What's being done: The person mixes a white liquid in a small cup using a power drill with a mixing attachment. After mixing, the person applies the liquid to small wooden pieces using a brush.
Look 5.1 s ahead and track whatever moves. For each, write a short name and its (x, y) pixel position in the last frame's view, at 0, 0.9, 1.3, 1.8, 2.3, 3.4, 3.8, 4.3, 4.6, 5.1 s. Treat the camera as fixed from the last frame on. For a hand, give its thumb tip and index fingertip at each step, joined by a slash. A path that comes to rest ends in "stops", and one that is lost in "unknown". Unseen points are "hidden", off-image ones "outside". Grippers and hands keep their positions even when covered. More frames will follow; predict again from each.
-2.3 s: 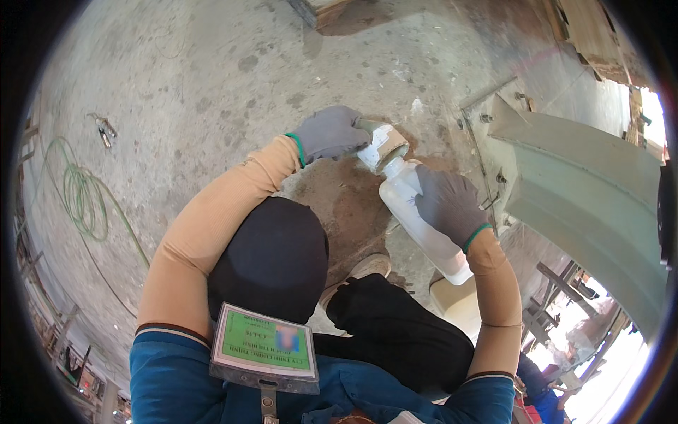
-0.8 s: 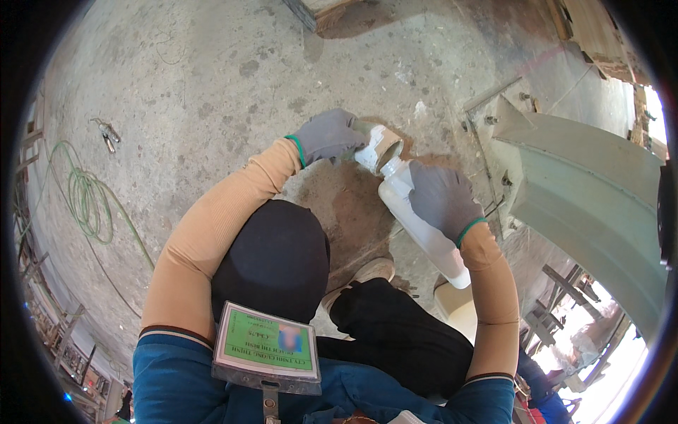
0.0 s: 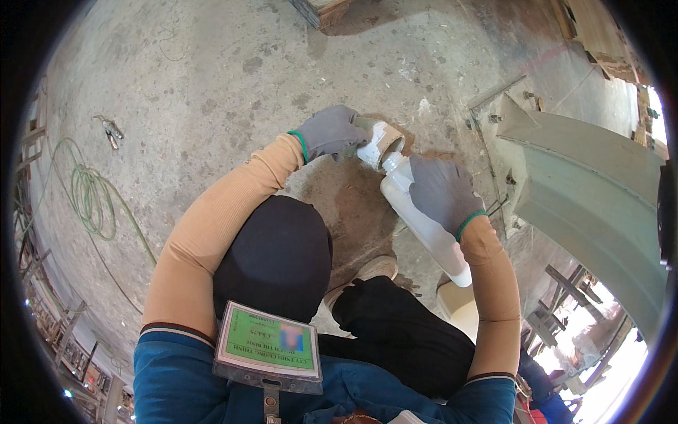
small paint-stained cup: (380, 145) (422, 157) (457, 154) (486, 162) (473, 186) (468, 229) (462, 239) (459, 233) (459, 231) (463, 241)
white plastic jug: (424, 218) (439, 227) (446, 232) (481, 258) (494, 276) (511, 273) stops
yellowish plastic jug: (459, 307) (459, 307) (459, 307) (459, 307) (459, 307) (496, 323) (498, 342) stops
white screw cap: hidden hidden hidden (397, 314) (397, 314) (397, 314) (397, 314) (473, 319) (532, 297) (533, 298)
flat green sheet: hidden hidden hidden (452, 163) (450, 176) (449, 221) (448, 229) (443, 222) (443, 219) (446, 231)
left hand: (365, 138)/(357, 142) (414, 142)/(390, 147) (445, 141)/(421, 146) (466, 151)/(462, 147) (458, 175)/(455, 170) (457, 220)/(457, 212) (458, 225)/(454, 220) (455, 219)/(451, 214) (455, 216)/(450, 210) (458, 225)/(454, 221)
right hand: (402, 183)/(418, 177) (453, 225)/(460, 201) (463, 239)/(472, 212) (505, 282)/(513, 267) (517, 306)/(521, 299) (489, 332)/(493, 334) (425, 346)/(437, 351) (459, 317)/(478, 315) (523, 298)/(538, 294) (520, 304)/(536, 295)

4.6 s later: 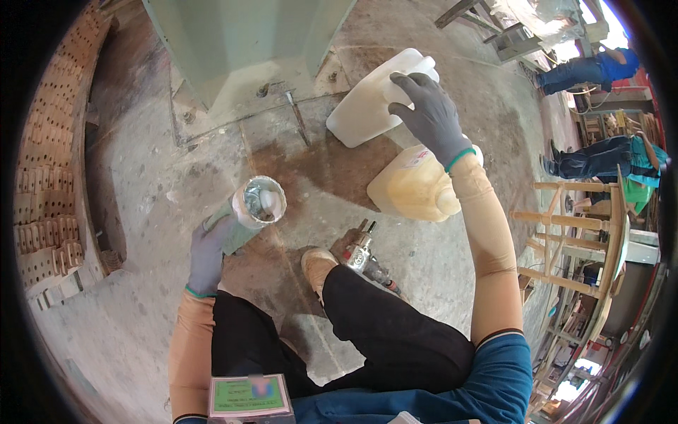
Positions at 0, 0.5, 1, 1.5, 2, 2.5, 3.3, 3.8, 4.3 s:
small paint-stained cup: (258, 202) (275, 196) (286, 202) (277, 205) (283, 209) (247, 206) (261, 223) stops
yellowish plastic jug: (418, 184) (418, 184) (418, 184) (418, 184) (422, 180) (319, 202) (240, 261) (246, 254) (246, 249)
white screw cap: (449, 201) (449, 201) (451, 202) (400, 248) stops
flat green sheet: (232, 229) (249, 224) (255, 226) (242, 228) (249, 233) (214, 212) (238, 197) stops
left hand: (225, 220)/(233, 212) (240, 213)/(247, 207) (249, 216)/(258, 211) (238, 220)/(246, 215) (243, 221)/(252, 214) (215, 214)/(220, 209) (241, 204)/(243, 202) stops
right hand: (394, 106)/(396, 78) (400, 113)/(395, 82) (433, 198)/(455, 193) (391, 250)/(406, 240) (463, 157)/(469, 141) (354, 162)/(348, 154) (319, 216)/(303, 208) (300, 223)/(291, 218) (296, 224)/(284, 217)

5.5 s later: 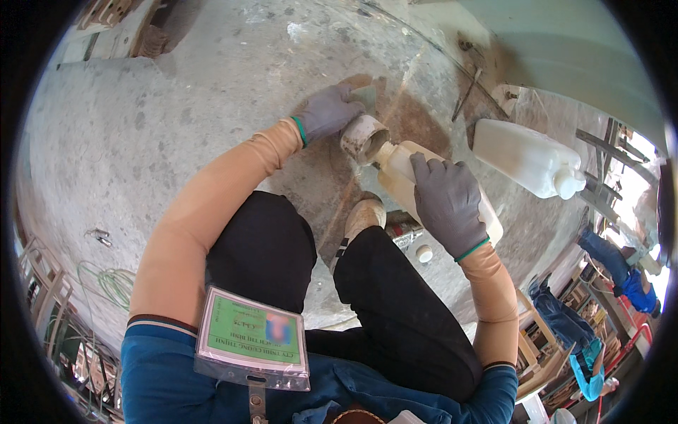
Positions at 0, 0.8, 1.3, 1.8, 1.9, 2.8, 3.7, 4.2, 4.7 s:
right hand: (424, 185)/(421, 165) (427, 172)/(426, 161) (427, 174)/(425, 155) (426, 174)/(424, 155) (427, 175)/(425, 155) (426, 169)/(422, 148) (426, 168)/(421, 145) (428, 168)/(424, 146) (430, 165)/(424, 140)

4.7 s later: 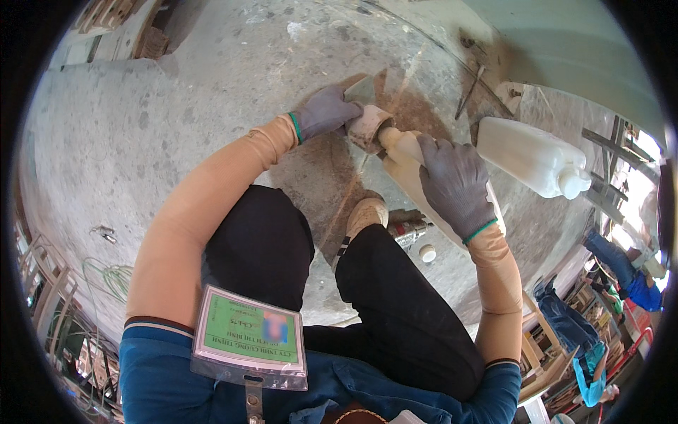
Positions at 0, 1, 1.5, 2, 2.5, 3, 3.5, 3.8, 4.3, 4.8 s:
small paint-stained cup: (370, 128) (374, 132) (381, 143) (435, 186) (436, 178) (438, 156) (435, 124) (440, 124) (397, 187) (397, 187)
yellowish plastic jug: (422, 177) (431, 178) (444, 186) (479, 214) (505, 242) stops
white screw cap: (427, 253) (427, 253) (427, 253) (427, 253) (427, 253) (427, 253) (509, 292) (518, 279) (515, 285) (515, 285)
flat green sheet: (360, 90) (364, 95) (374, 108) (426, 129) (412, 118) (404, 103) (380, 97) (379, 105) hidden hidden
left hand: (364, 109)/(356, 106) (364, 114)/(347, 118) (368, 128)/(363, 119) (412, 149)/(406, 143) (402, 136)/(404, 136) (400, 116)/(405, 118) (380, 96)/(389, 91) (378, 107)/(390, 100) (384, 153)/(384, 151) (347, 203)/(339, 192)
right hand: (430, 163)/(424, 138) (436, 163)/(431, 138) (451, 181)/(456, 160) (492, 236)/(504, 204) (534, 264)/(540, 255) (442, 261)/(452, 257) (498, 294)/(517, 295) (498, 282)/(524, 276) (498, 301)/(522, 307) (451, 169)/(454, 158)

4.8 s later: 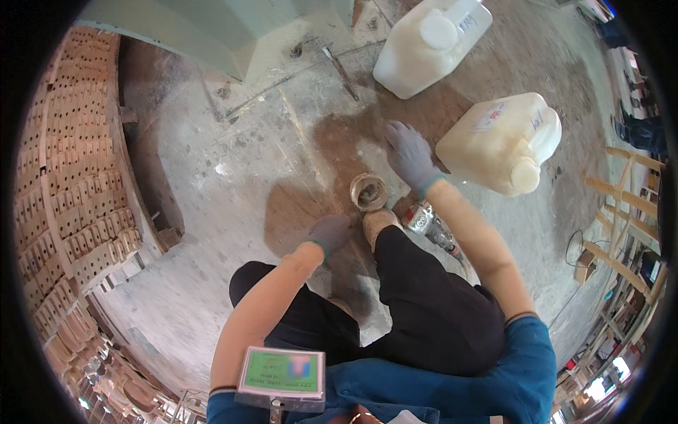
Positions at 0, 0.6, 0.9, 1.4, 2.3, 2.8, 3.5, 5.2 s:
metal mixing rod: (340, 73) (360, 91) (370, 133) (384, 197) (365, 210) (363, 217) (374, 209) (367, 207)
metal pneumatic drill: (422, 217) (422, 217) (422, 217) (422, 217) (422, 217) (422, 217) (422, 217) (405, 260)
left hand: (353, 231)/(346, 227) (281, 218)/(284, 217) (313, 215)/(316, 217) (303, 218)/(305, 220) (300, 216)/(303, 214) (323, 210)/(328, 212) (373, 209)/(387, 212) (384, 220)/(400, 230)
right hand: (386, 140)/(381, 130) (359, 94)/(358, 101) (403, 221)/(404, 230) (387, 209)/(395, 210) (372, 233)/(376, 232) (360, 209)/(356, 219) (436, 233)/(448, 206) (413, 275)/(427, 257)

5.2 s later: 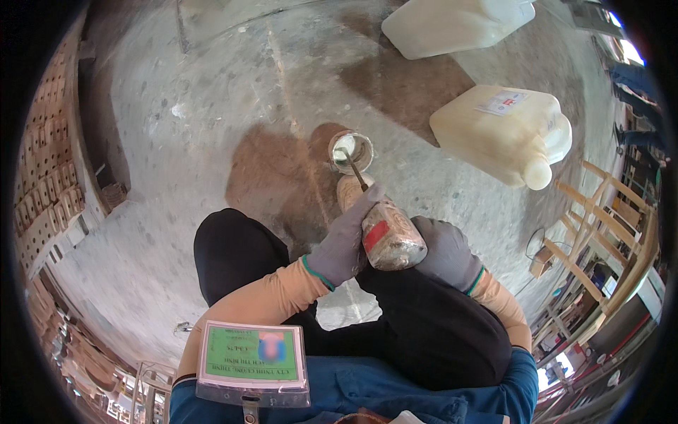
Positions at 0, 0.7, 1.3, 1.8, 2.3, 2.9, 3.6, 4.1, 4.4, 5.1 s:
metal pneumatic drill: (391, 235) (392, 238) (393, 244) (391, 242) (395, 246) (391, 239) (387, 236) (381, 221) (383, 204) (385, 211)
left hand: (374, 187)/(390, 201) (376, 191)/(389, 201) (375, 199)/(391, 207) (375, 197)/(389, 204) (378, 199)/(394, 207) (374, 191)/(393, 200) (368, 188)/(386, 193) (369, 177)/(382, 187) (368, 167)/(385, 170) (369, 162)/(387, 174)
right hand: (398, 252)/(412, 233) (398, 252)/(415, 229) (399, 258)/(419, 236) (397, 255)/(417, 233) (406, 260)/(423, 235) (411, 242)/(427, 229) (409, 240)/(423, 226) (396, 238)/(404, 220) (390, 233)/(402, 210) (388, 241)/(385, 222)

